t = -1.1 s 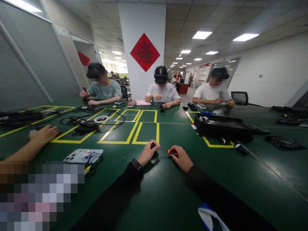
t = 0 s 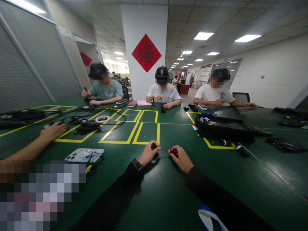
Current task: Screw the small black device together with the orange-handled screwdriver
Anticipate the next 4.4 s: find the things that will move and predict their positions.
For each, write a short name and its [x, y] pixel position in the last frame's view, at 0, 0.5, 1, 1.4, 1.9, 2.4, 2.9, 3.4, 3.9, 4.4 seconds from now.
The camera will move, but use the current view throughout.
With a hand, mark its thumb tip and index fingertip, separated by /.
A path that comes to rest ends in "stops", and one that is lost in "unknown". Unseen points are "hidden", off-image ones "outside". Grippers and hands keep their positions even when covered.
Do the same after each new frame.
left hand: [159, 147]/[158, 147] [159, 147]/[158, 147] [159, 147]/[158, 147] [159, 148]/[158, 147] [157, 143]/[159, 147] [155, 141]/[159, 147] [155, 141]/[159, 147] [154, 141]/[159, 147] [155, 141]/[159, 148] [160, 147]/[158, 147]

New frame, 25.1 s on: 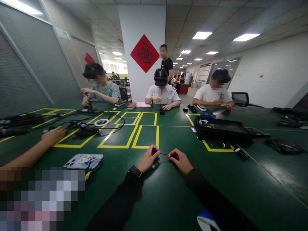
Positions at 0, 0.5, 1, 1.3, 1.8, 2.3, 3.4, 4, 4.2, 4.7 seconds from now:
left hand: [159, 151]/[159, 151] [159, 151]/[158, 150] [159, 151]/[158, 150] [159, 151]/[158, 150] [156, 147]/[159, 150] [153, 146]/[159, 151] [155, 147]/[158, 150] [160, 153]/[158, 149] [163, 158]/[163, 151] [162, 159]/[162, 160]

